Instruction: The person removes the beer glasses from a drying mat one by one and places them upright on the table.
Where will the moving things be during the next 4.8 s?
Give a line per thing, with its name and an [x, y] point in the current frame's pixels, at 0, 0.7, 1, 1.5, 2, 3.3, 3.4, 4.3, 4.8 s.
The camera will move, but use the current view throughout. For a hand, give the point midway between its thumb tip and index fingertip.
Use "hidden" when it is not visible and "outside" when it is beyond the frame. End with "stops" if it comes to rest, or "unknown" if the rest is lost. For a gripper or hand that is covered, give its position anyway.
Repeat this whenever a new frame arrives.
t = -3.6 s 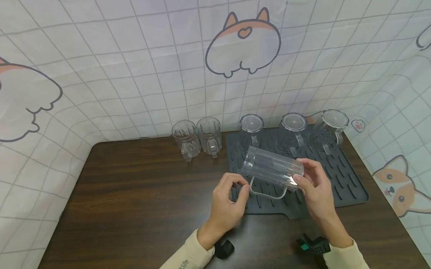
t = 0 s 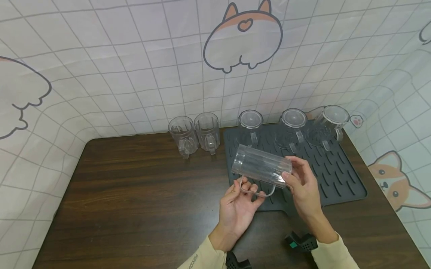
clear beer glass with handle: [262, 166] [255, 161] [252, 158] [247, 155] [241, 153] [204, 139] [200, 138] [168, 132] [155, 132]
left hand: [238, 178] [232, 174] [227, 172] [223, 171] [220, 169] [190, 159] [187, 158] [160, 152] [149, 149]
right hand: [282, 164] [305, 161] [315, 164] [329, 168] [332, 174] [326, 181] stops

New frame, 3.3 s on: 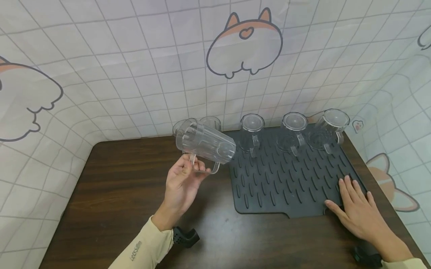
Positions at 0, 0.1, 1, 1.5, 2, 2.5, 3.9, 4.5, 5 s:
clear beer glass with handle: [206, 143] [203, 142] [173, 136] [161, 135] [155, 137] [154, 139] [163, 138] [167, 138] [167, 138]
left hand: [192, 162] [189, 161] [163, 155] [153, 153] [148, 151] [149, 152] [161, 147] [164, 147] [165, 147]

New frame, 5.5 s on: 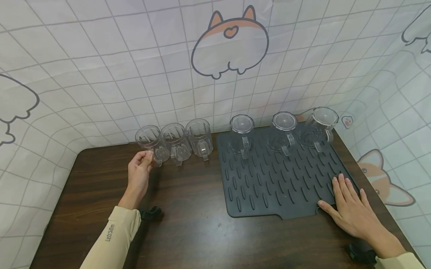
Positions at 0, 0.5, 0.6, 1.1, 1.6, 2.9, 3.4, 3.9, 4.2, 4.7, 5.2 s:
left hand: [154, 152] [155, 152] [154, 152] [148, 151] [141, 149] [155, 141] [174, 142] [194, 144] [204, 144] [219, 146] [239, 147]

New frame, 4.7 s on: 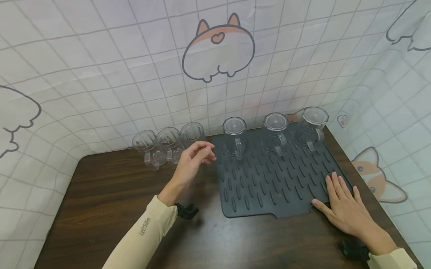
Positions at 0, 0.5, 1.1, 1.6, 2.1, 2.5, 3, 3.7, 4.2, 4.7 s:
left hand: [211, 147] [230, 148] [249, 153] [274, 161] [291, 164] [299, 159] [301, 150] [305, 145] [312, 145] [316, 143]

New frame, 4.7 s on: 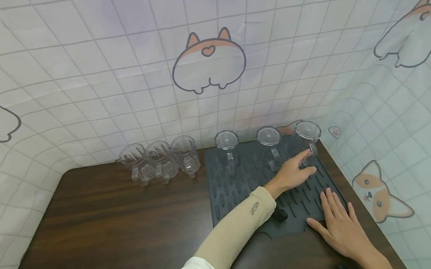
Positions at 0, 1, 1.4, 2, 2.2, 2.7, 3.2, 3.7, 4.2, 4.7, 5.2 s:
clear beer glass with handle: [302, 141] [304, 145] [306, 146] [319, 148] [320, 149] [328, 154] [334, 170] [330, 176] [323, 184] [311, 190] [300, 193]
left hand: [309, 157] [309, 157] [309, 160] [312, 163] [314, 165] [319, 172] [321, 185] [317, 193] [309, 200] [295, 204] [284, 207]

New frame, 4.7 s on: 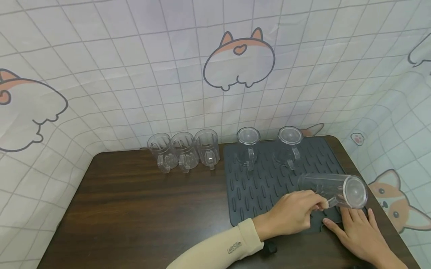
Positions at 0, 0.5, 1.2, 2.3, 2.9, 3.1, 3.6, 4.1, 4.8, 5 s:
clear beer glass with handle: [333, 190] [321, 191] [308, 189] [286, 182] [283, 182] [283, 183] [283, 186] stops
left hand: [313, 203] [302, 204] [297, 205] [284, 202] [285, 205] [285, 206] [284, 208] [284, 210] [282, 213] [279, 210]
right hand: [327, 207] [328, 205] [328, 202] [326, 187] [319, 183] [315, 182] [306, 178] [296, 182] stops

